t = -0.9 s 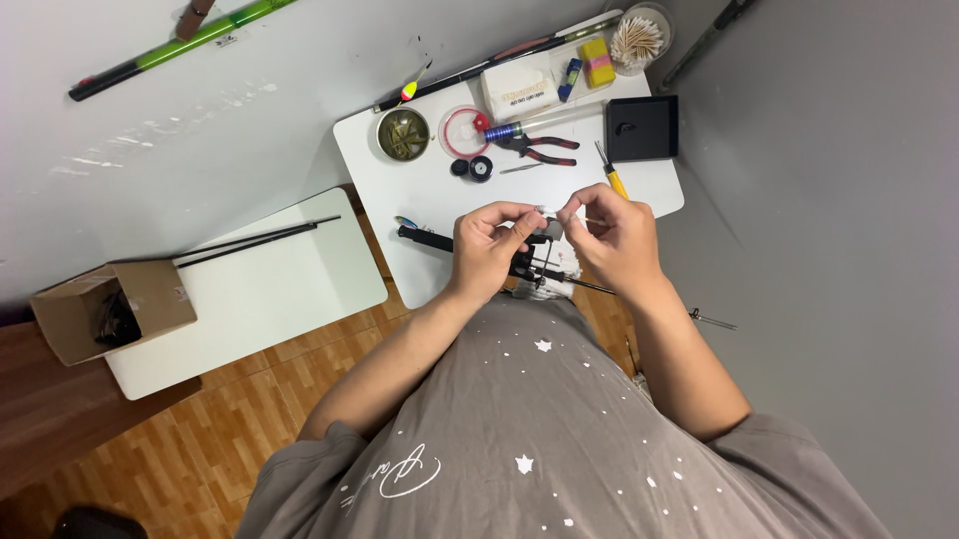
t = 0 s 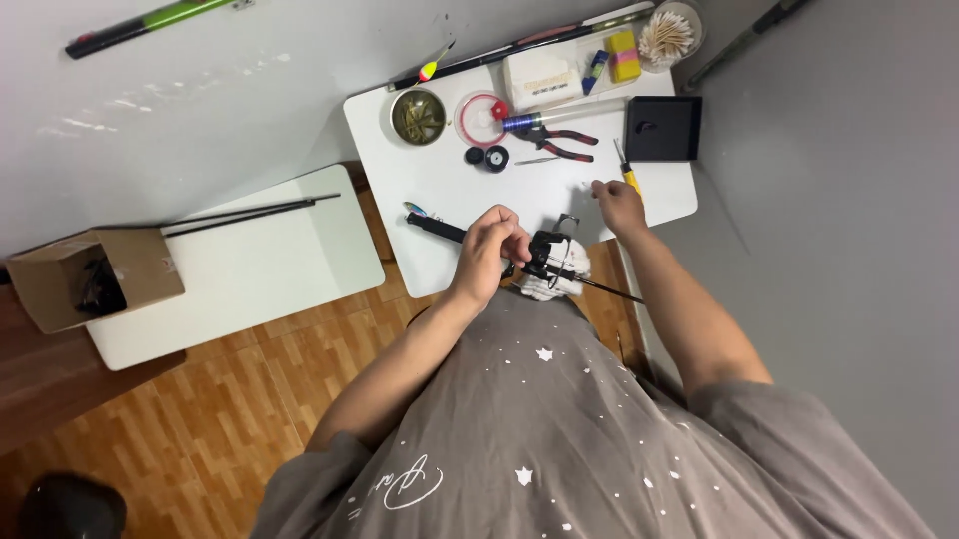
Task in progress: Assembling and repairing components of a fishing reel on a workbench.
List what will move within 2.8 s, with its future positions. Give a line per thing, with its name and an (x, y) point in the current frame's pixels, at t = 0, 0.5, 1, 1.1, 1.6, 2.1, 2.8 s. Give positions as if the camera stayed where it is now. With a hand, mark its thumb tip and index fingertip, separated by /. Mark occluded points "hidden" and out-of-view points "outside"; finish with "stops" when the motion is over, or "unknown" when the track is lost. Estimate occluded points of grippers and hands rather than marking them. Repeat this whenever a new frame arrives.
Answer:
left hand: (505, 221)/(514, 235) (536, 233)/(538, 236) (571, 242)/(570, 245) (573, 245)/(573, 250) (570, 249)/(571, 248) (532, 259)/(531, 220) (533, 256)/(533, 219)
right hand: (593, 182)/(595, 196) (580, 171)/(582, 173) (576, 259)/(579, 240) (580, 259)/(583, 241) (582, 261)/(584, 248) (568, 269)/(567, 259) (562, 267)/(565, 252)

